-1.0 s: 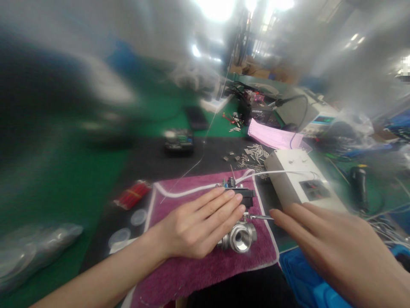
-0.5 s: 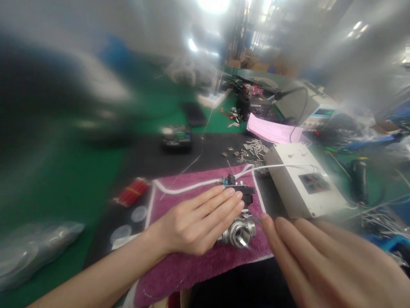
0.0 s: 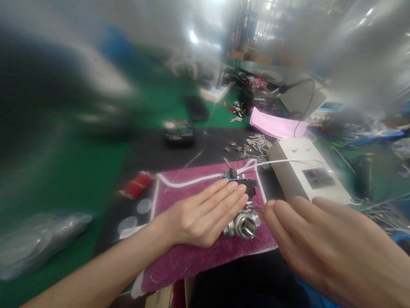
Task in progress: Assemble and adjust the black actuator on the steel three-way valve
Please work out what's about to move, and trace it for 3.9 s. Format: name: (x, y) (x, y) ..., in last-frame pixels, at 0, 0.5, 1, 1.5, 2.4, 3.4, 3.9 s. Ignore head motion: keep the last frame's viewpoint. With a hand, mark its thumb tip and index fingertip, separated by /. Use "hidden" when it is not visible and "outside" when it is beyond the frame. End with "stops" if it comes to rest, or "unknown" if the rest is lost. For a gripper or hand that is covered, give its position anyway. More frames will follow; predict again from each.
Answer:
black actuator with steel three-way valve: (242, 205) (239, 203) (237, 202) (240, 200) (225, 207) (232, 209) (228, 202)
small steel wrench: (262, 210) (269, 201) (267, 197) (268, 200) (214, 206) (246, 194) (256, 190)
left hand: (228, 217)/(246, 202) (227, 216)/(241, 199) (228, 216)/(242, 198) (227, 211)/(241, 196) (226, 207)/(226, 179) (220, 195)/(226, 192) (227, 206)/(235, 185)
right hand: (295, 232)/(280, 231) (285, 199)/(292, 212) (268, 198)/(292, 209) (269, 205)/(285, 210) (219, 221)/(237, 213) (202, 213)/(194, 216) (266, 190)/(275, 188)

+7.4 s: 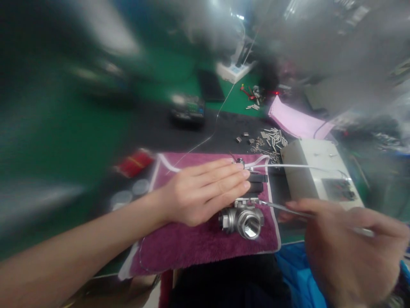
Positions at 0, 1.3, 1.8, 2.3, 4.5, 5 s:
small steel wrench: hidden hidden hidden (310, 206) (297, 201) (312, 220)
left hand: (231, 198)/(248, 187) (233, 223)/(259, 210) (231, 229)/(253, 220) (234, 221)/(251, 214) (243, 224)/(254, 220) (234, 217)/(252, 219)

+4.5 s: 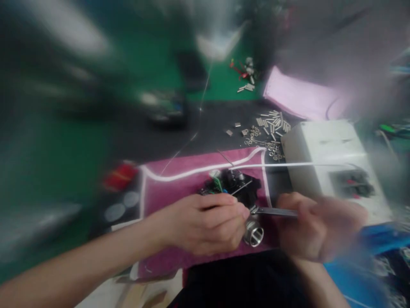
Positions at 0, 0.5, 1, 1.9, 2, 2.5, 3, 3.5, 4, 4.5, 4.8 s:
black actuator with steel three-way valve: (237, 205) (240, 210) (237, 213) (279, 258) (283, 253) (280, 255) (300, 251) (308, 237) (297, 231) (277, 230) (275, 229)
small steel wrench: (288, 213) (309, 231) (282, 211) (276, 180) stops
left hand: (234, 230)/(245, 227) (223, 225)/(241, 228) (256, 235)/(247, 224) (296, 303)/(304, 294) (298, 300)/(304, 289) (221, 226)/(239, 199) (255, 205)/(239, 175) (252, 203)/(249, 189) (249, 204)/(248, 187) (245, 206)/(246, 187) (246, 208)/(246, 188)
right hand: (300, 207)/(302, 212) (305, 230)/(312, 221) (271, 215)/(276, 198) (297, 281)/(269, 245) (301, 277)/(272, 248) (304, 284)/(275, 249) (323, 271)/(300, 275) (333, 263)/(326, 283) (315, 252)/(293, 258) (295, 257)/(269, 243) (291, 251)/(266, 231)

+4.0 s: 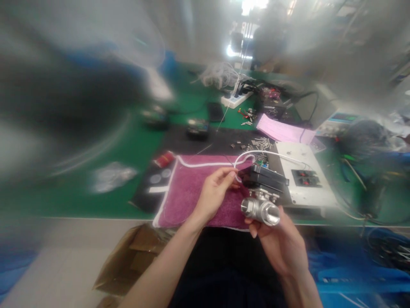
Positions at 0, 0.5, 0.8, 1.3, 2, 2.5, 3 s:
black actuator with steel three-way valve: (263, 192) (251, 190) (250, 191) (251, 191) (251, 186) (227, 186) (230, 197)
left hand: (236, 174)/(238, 171) (233, 171)/(237, 169) (234, 172)/(236, 169) (233, 172)/(237, 169) (234, 182)/(228, 166) (230, 186)/(215, 169) (203, 181)/(236, 182)
right hand: (274, 206)/(259, 206) (259, 202)/(246, 200) (258, 201)/(246, 195) (254, 205)/(247, 195) (240, 208)/(249, 189) (230, 224)/(244, 195) (251, 219)/(258, 192)

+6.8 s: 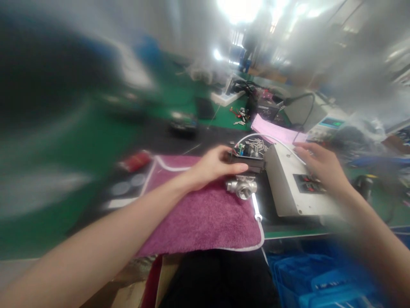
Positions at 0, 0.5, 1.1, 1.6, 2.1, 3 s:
left hand: (249, 168)/(242, 155) (249, 169)/(241, 154) (248, 171)/(241, 154) (249, 177)/(242, 154) (250, 178)/(243, 154) (248, 184)/(245, 155)
right hand: (298, 151)/(295, 148) (298, 152)/(294, 148) (298, 151)/(295, 148) (267, 147)/(267, 147) (249, 153)/(251, 154) (251, 158)/(253, 158)

